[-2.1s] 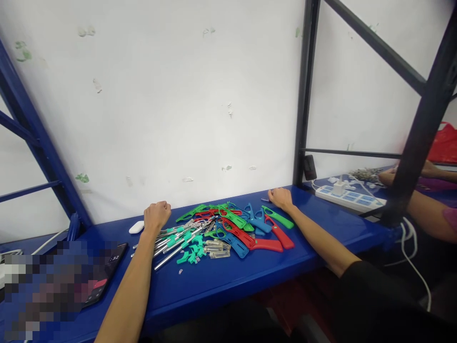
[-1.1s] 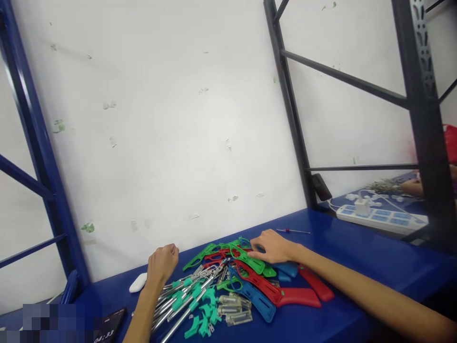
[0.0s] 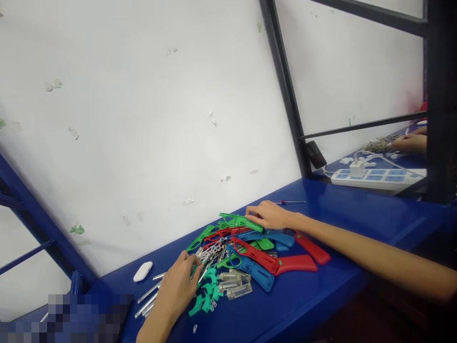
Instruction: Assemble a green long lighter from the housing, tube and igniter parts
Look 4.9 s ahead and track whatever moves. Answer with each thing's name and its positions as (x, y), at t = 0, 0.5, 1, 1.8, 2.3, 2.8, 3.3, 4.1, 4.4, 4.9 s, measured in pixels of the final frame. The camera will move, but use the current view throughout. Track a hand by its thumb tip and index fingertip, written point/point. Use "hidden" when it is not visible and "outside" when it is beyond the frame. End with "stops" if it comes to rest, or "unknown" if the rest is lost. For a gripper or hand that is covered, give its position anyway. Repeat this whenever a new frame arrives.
green lighter housing half: (243, 222) (245, 244) (243, 327) (244, 326) (244, 330) stops
metal tube with teal collar: hidden (172, 271) outside outside outside outside outside stops
left hand: (204, 271)/(199, 264) (176, 273)/(173, 271) outside/(195, 337) outside/(196, 341) outside outside outside outside outside outside/(199, 340)
right hand: (249, 225)/(245, 216) (246, 235)/(251, 240) (245, 308)/(249, 314) (248, 310)/(250, 317) (249, 316)/(249, 320) stops

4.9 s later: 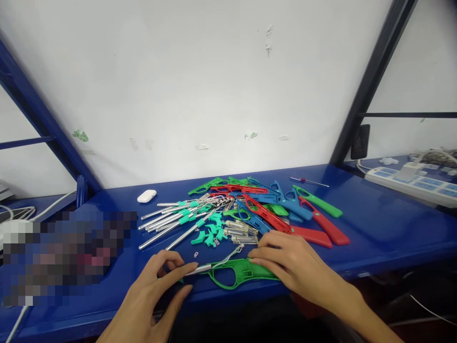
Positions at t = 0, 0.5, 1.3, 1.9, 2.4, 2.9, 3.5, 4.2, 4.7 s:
metal tube with teal collar: (179, 273) (178, 275) (178, 273) (177, 268) (175, 268) (174, 268) (174, 265) (176, 266) (176, 269)
left hand: (189, 282)/(198, 263) (185, 278)/(198, 264) (182, 275)/(197, 261) (185, 276)/(196, 263) (182, 273)/(201, 262) (174, 270)/(201, 262) (170, 272)/(199, 260) (169, 272)/(199, 262) (171, 276)/(200, 264)
right hand: (255, 260)/(248, 262) (255, 259)/(249, 262) (255, 259)/(249, 261) (254, 260)/(249, 261) (254, 260)/(247, 260) (255, 261)/(248, 261) (254, 261)/(248, 261) (253, 255)/(243, 248) (242, 250)/(238, 249)

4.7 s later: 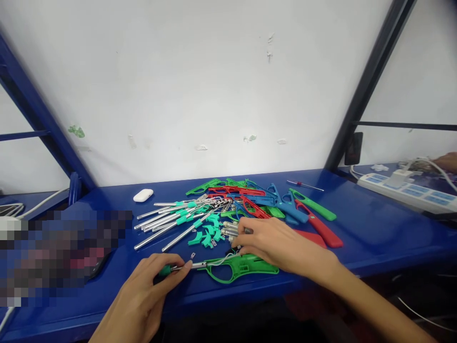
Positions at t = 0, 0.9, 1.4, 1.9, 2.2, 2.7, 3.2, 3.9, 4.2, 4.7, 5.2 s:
metal tube with teal collar: (173, 270) (172, 269) (189, 264) (189, 264) (189, 264) (189, 264) (175, 269) (172, 268) (172, 269) (172, 260) (171, 260)
teal plastic trigger: hidden hidden (195, 240) (196, 236) (210, 261) (221, 269) (220, 271) (229, 271) (231, 272) (229, 267) (227, 266)
left hand: (166, 277)/(196, 265) (169, 277)/(197, 265) (185, 261)/(197, 248) (189, 235)/(193, 241) (203, 257)/(215, 269) (214, 263)/(222, 262) (198, 265)/(217, 267) (214, 263)/(224, 267) (206, 263)/(227, 264) (202, 260)/(227, 257) (202, 258)/(227, 257)
right hand: (239, 252)/(235, 250) (241, 261)/(243, 268) (242, 270)/(242, 271) (243, 268)/(242, 270) (243, 268)/(241, 269) (243, 269)/(241, 270) (245, 270)/(239, 270) (244, 272)/(242, 271) (244, 272)/(241, 272) (242, 273)/(238, 269) (242, 273)/(236, 270)

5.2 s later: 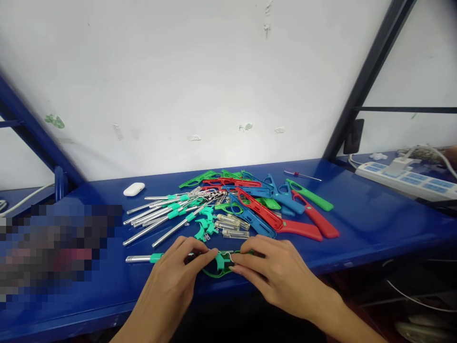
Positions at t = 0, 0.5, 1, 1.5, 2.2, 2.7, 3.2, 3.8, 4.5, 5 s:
metal tube with teal collar: (159, 258) (162, 261) (161, 264) (160, 266) (160, 267) (156, 273) (156, 274) (154, 275) (157, 273) (158, 274)
left hand: (193, 254)/(220, 252) (199, 274)/(225, 258) (201, 254)/(214, 247) (205, 263)/(218, 255) (199, 258)/(213, 261) (196, 262)/(213, 265) (196, 262)/(212, 266) (193, 266)/(214, 266) (194, 263)/(206, 255) (182, 263)/(195, 276)
right hand: (235, 268)/(229, 264) (234, 278)/(238, 269) (232, 257)/(224, 250) (233, 262)/(222, 259) (233, 267)/(225, 264) (238, 256)/(230, 260) (240, 256)/(236, 260) (244, 256)/(238, 261) (224, 292)/(215, 274) (224, 291)/(214, 274)

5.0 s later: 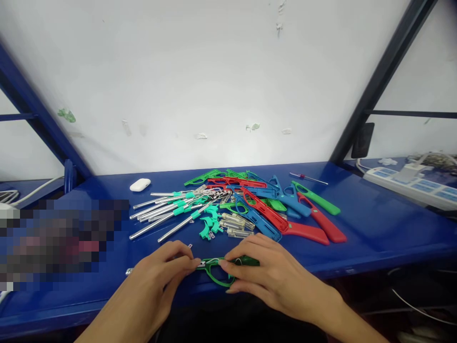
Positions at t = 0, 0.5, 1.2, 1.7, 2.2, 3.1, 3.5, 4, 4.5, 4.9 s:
metal tube with teal collar: (164, 269) (161, 272) (158, 272) (161, 270) (160, 271) (172, 277) stops
clear lighter fuel tank: hidden hidden hidden hidden hidden hidden hidden (233, 229) (231, 221) (234, 216)
left hand: (188, 259)/(200, 273) (209, 260)/(223, 261) (207, 263)/(219, 268) (216, 274)/(220, 265) (216, 270)/(218, 255) (185, 242)/(194, 243) (173, 244)/(186, 250) (180, 242)/(182, 250) (189, 234)/(197, 244) (216, 202)/(215, 210)
right hand: (229, 289)/(219, 272) (229, 290)/(220, 272) (230, 288)/(221, 255) (241, 273)/(236, 275) (244, 236)/(240, 234) (236, 237)/(237, 233) (236, 236)/(239, 239) (242, 227)/(239, 235) (237, 219)/(232, 225) (229, 221)/(231, 220)

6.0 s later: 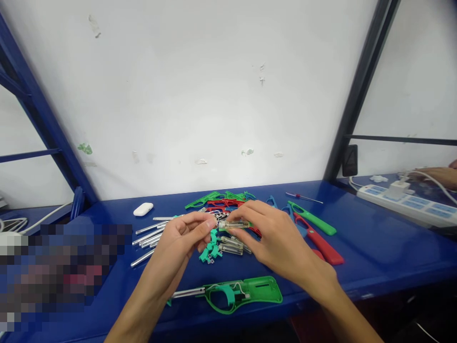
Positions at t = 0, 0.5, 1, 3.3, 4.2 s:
green lighter housing half: (244, 292) (244, 292) (244, 292) (251, 280) (254, 286)
metal tube with teal collar: (174, 296) (174, 296) (174, 296) (177, 285) (182, 287)
teal plastic trigger: (228, 293) (228, 293) (228, 293) (234, 287) (238, 287)
clear lighter fuel tank: (236, 225) (236, 224) (235, 226) (257, 265) (257, 271)
left hand: (222, 219)/(217, 227) (220, 217)/(217, 229) (226, 223)/(220, 238) (224, 280)/(238, 274) (232, 275)/(247, 273)
right hand: (229, 228)/(229, 224) (230, 228)/(230, 225) (232, 225)/(232, 230) (256, 264)/(250, 273) (255, 274)/(249, 274)

